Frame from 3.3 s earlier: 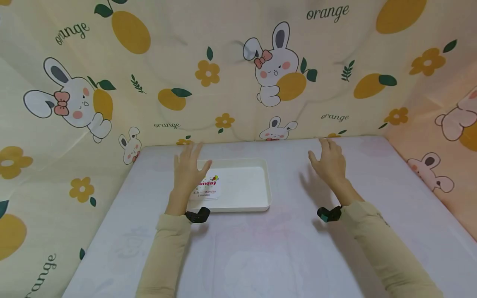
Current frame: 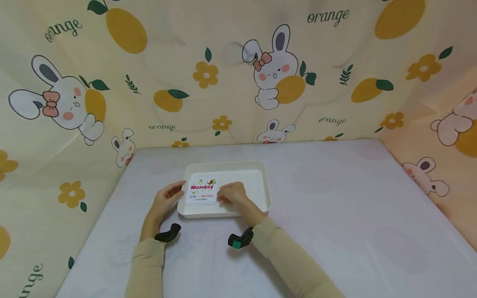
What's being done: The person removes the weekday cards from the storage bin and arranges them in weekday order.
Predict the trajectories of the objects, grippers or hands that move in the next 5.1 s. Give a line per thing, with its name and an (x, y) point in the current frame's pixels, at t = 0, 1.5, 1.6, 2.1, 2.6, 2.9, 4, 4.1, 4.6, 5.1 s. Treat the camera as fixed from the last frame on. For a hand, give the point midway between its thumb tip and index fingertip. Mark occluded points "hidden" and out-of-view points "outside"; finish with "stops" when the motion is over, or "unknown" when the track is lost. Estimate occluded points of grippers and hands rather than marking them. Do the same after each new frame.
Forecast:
white Monday card: (202, 190) (202, 189) (202, 189) (206, 186) (212, 183) (216, 184) (236, 177) (238, 176) (245, 170) (255, 165)
right hand: (222, 192) (220, 190) (220, 189) (224, 187) (230, 185) (236, 186) (257, 180) (259, 179) (267, 174) (277, 171)

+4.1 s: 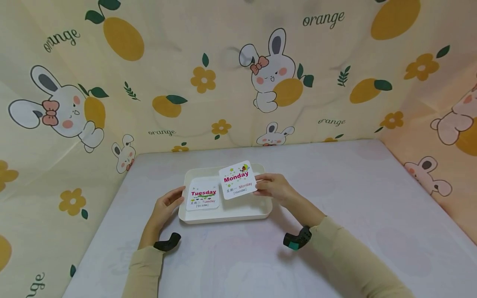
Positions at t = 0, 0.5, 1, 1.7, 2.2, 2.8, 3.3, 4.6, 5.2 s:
white Monday card: (238, 180) (245, 173) (255, 167) (268, 162) (276, 160) (280, 160) (281, 163) (281, 166) (280, 167)
right hand: (259, 182) (266, 177) (277, 173) (288, 168) (295, 166) (299, 165) (300, 167) stops

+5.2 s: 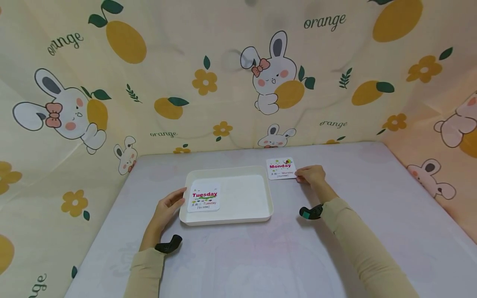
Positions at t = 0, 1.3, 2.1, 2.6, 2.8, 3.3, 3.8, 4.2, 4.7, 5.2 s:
right hand: (302, 172) (285, 179) (263, 185) (248, 190) (243, 194) (233, 198) (227, 197) (225, 197) (224, 197) (220, 198)

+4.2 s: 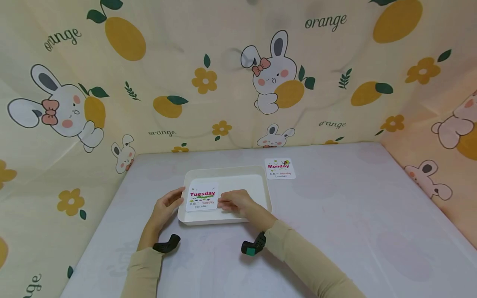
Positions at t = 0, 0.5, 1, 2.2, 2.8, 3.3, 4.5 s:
white Tuesday card: (202, 197) (202, 196) (202, 195) (202, 196) (206, 195) (210, 192) (227, 184)
right hand: (224, 197) (223, 197) (219, 198) (221, 197) (224, 196) (229, 194) (248, 187)

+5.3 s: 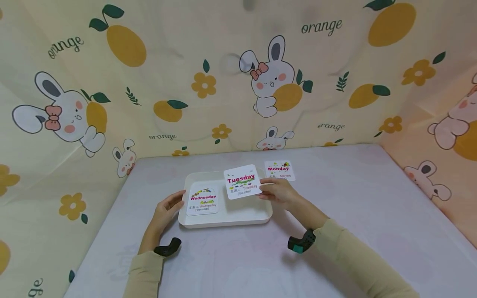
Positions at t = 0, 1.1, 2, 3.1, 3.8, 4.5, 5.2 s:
white Tuesday card: (242, 182) (266, 173) (286, 168) (302, 166) (312, 166) (313, 168) (314, 170)
right hand: (263, 184) (286, 176) (305, 173) (322, 172) (331, 172) (333, 172) (336, 175)

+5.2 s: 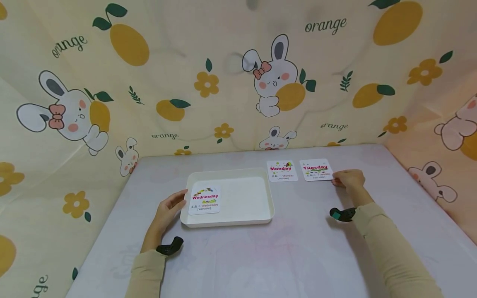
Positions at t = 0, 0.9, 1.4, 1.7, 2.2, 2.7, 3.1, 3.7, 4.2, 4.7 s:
right hand: (339, 175) (332, 175) (309, 177) (296, 178) (274, 183) (256, 188) (242, 192) (231, 199) (227, 200) (226, 200)

